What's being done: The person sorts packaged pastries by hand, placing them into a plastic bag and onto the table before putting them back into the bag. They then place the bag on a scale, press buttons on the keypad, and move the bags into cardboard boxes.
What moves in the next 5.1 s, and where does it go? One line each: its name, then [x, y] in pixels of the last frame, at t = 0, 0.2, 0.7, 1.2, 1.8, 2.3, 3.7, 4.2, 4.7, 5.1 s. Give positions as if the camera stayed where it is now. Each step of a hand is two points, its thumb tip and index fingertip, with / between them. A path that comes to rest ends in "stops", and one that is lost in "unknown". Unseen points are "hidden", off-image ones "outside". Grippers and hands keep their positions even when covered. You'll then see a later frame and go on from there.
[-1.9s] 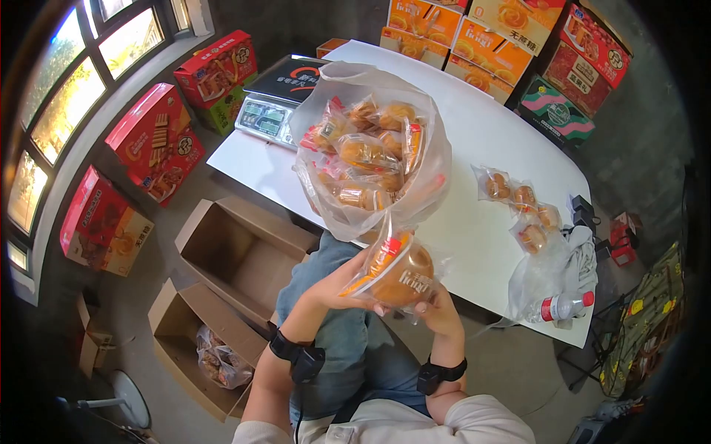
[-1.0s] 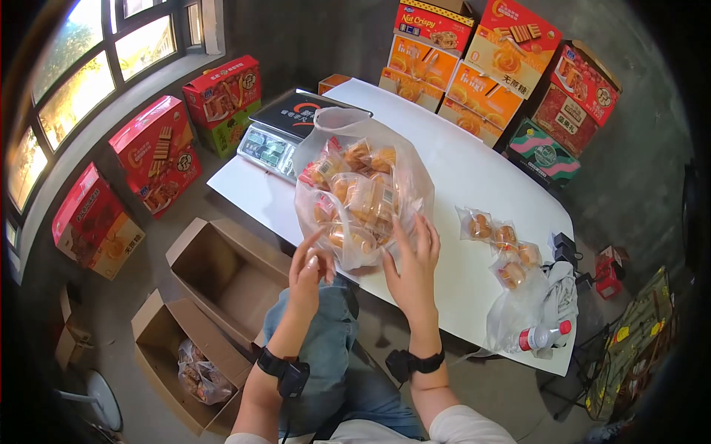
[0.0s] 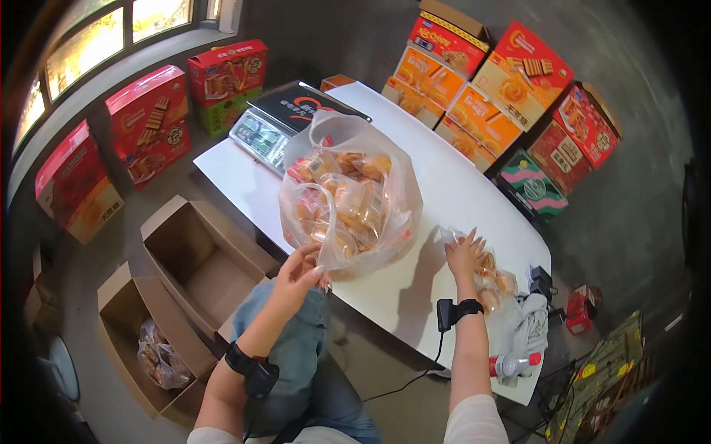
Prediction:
round pastry in clear wrapper: [455, 243] [459, 248] [396, 294] [406, 298] [424, 292] [415, 288] [371, 242] [389, 198] [357, 203] [354, 187]
left hand: [318, 269]/[322, 243] [319, 271]/[320, 239] [311, 269]/[316, 235] [287, 264]/[295, 236] [286, 260]/[296, 241] [280, 259]/[290, 242] [288, 250]/[293, 237] [290, 257]/[290, 233] [334, 296]/[339, 269] [336, 302]/[344, 277]
right hand: [446, 246]/[475, 228] [445, 255]/[466, 238] [389, 312]/[404, 287] [405, 310]/[424, 290] [450, 326]/[438, 284] [435, 322]/[420, 280] [365, 283]/[407, 235] [381, 235]/[417, 198] [361, 235]/[361, 192] [361, 191]/[353, 172]

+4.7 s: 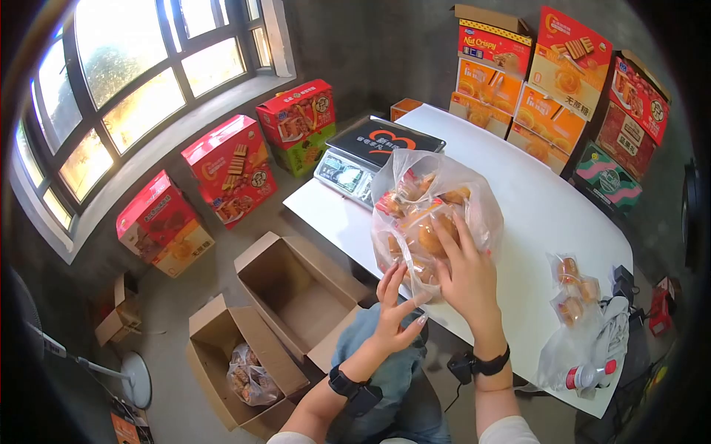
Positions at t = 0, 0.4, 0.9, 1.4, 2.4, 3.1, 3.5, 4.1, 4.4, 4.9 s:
large translucent plastic bag of pastries: [435, 225] [437, 227] [442, 226] [450, 227] [444, 223] [434, 224] [431, 228] [431, 234] [427, 232] [420, 234]
round pastry in clear wrapper: [439, 232] [436, 216] [441, 206] [443, 206] [451, 201] stops
round pastry in clear wrapper: [570, 309] [570, 309] [570, 309] [570, 309] [559, 297] [472, 328] [481, 339] [496, 342] [483, 281] [417, 203]
left hand: [423, 316]/[427, 292] [425, 322]/[432, 299] [420, 320]/[427, 289] [426, 311]/[418, 272] [429, 301]/[422, 265] [436, 308]/[440, 277] [420, 309]/[427, 288] [412, 304]/[409, 297] [412, 300]/[404, 290] [406, 304]/[401, 301]
right hand: [445, 261]/[441, 222] [443, 219]/[433, 202] [451, 210]/[447, 194] [449, 209]/[448, 197] [543, 298]/[562, 283] [459, 358]/[460, 324] [469, 355]/[487, 318] [525, 350]/[521, 308] [470, 312]/[531, 241] [424, 193]/[427, 174]

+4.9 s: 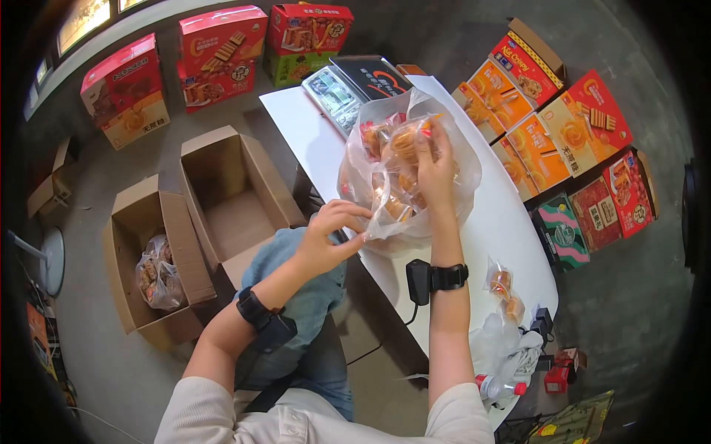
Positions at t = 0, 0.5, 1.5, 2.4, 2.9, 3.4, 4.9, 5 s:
round pastry in clear wrapper: [413, 140] [372, 140] stops
round pastry in clear wrapper: [500, 281] [500, 281] [488, 275] [402, 293] [414, 293] [459, 282] [368, 162] [368, 162]
left hand: [363, 235]/[359, 230] [373, 255]/[374, 251] [363, 230]/[373, 224] [360, 224]/[370, 234] [334, 206]/[346, 213] [349, 226]/[354, 218] [341, 230]/[347, 215] [343, 230]/[349, 215]
right hand: [425, 134]/[431, 121] [423, 162]/[422, 139] [479, 276]/[498, 270] [395, 310]/[417, 284] [394, 310]/[427, 294] [428, 286]/[477, 277] [481, 290]/[491, 277] [487, 295]/[505, 287]

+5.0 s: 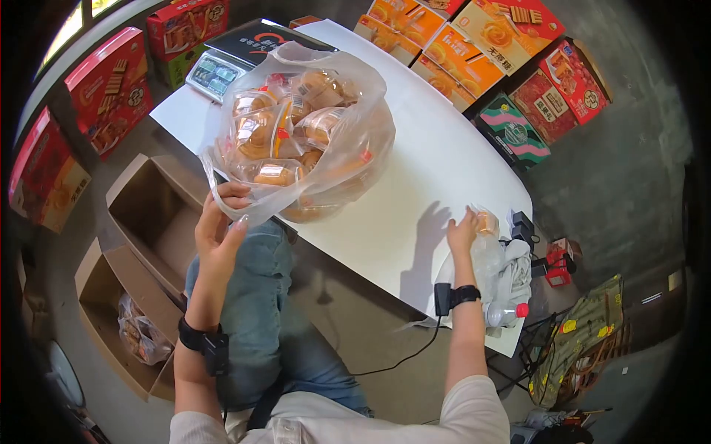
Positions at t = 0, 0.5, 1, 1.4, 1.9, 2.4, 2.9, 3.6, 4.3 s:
round pastry in clear wrapper: [485, 223] [484, 215] [380, 218] [345, 241] [345, 267] [323, 262] [353, 255] [329, 305] [365, 274]
left hand: [245, 224]/[245, 205] [243, 229]/[246, 206] [245, 225]/[250, 204] [240, 214]/[234, 199] [301, 266]/[289, 252] [311, 268]/[290, 257] [320, 263]/[307, 251] [298, 242]/[306, 257] [348, 276]/[332, 283]
right hand: [452, 220]/[468, 206] [474, 219]/[479, 210] [388, 246]/[400, 214] [344, 268]/[362, 226] [370, 270]/[361, 245] [354, 273]/[348, 246] [383, 272]/[372, 251] [364, 307]/[346, 273] [385, 285]/[388, 256]

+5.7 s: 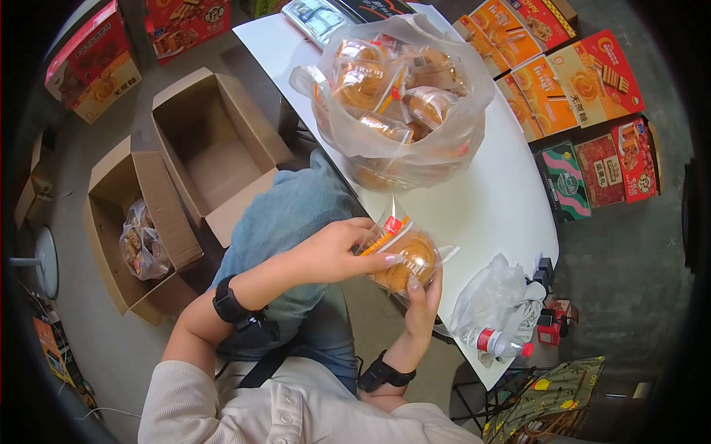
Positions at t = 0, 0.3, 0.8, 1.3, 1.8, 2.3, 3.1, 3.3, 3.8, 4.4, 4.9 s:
large translucent plastic bag of pastries: [400, 103] [400, 103] [400, 103] [400, 103] [407, 94] [408, 95] [402, 87] [406, 92] [433, 103] [483, 144] [455, 120]
round pastry in clear wrapper: [403, 259] [399, 258] [395, 258] [395, 256] [469, 240] [498, 169] [431, 78] [432, 63] [432, 63] hidden hidden
left hand: [393, 263]/[379, 252] [386, 263]/[376, 249] [383, 265]/[371, 254] [384, 260]/[373, 248] [337, 88]/[296, 86] [319, 87]/[300, 75] [365, 128]/[391, 84] [357, 125]/[384, 81] [380, 119]/[408, 68] [424, 153]/[429, 106] [368, 121]/[382, 109]
right hand: [410, 276]/[427, 242] [407, 276]/[424, 240] [402, 280]/[422, 241] [401, 276]/[421, 238] [478, 275]/[480, 242] [483, 200]/[550, 178] [423, 133]/[447, 85] [455, 90]/[507, 57] [564, 64]/[552, 58] [597, 151]/[597, 141] [514, 145]/[509, 121]

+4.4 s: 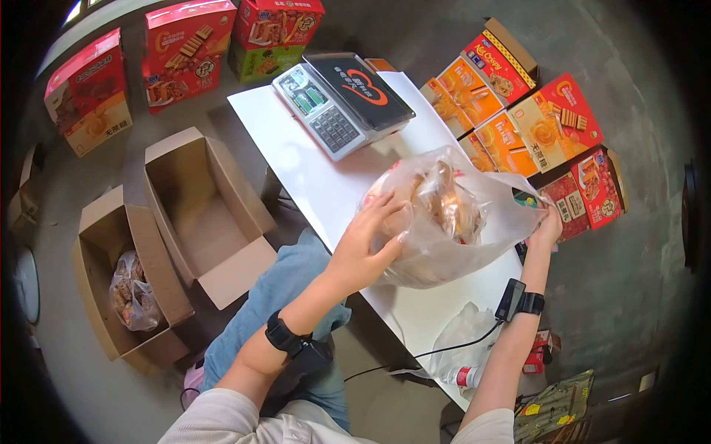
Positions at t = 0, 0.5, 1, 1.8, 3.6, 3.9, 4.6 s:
large translucent plastic bag of pastries: [447, 218] [424, 207] stops
left hand: [401, 241]/[405, 205] [358, 215]/[367, 203] [352, 216]/[365, 212] [361, 222]/[374, 220] [374, 236]/[374, 225] [375, 234]/[374, 224] [361, 222]/[359, 206]
right hand: [549, 204]/[549, 195] [470, 222]/[466, 204] [428, 285]/[427, 273] [403, 291]/[397, 285] [394, 291]/[387, 285] [394, 291]/[387, 285] [476, 284]/[478, 276]

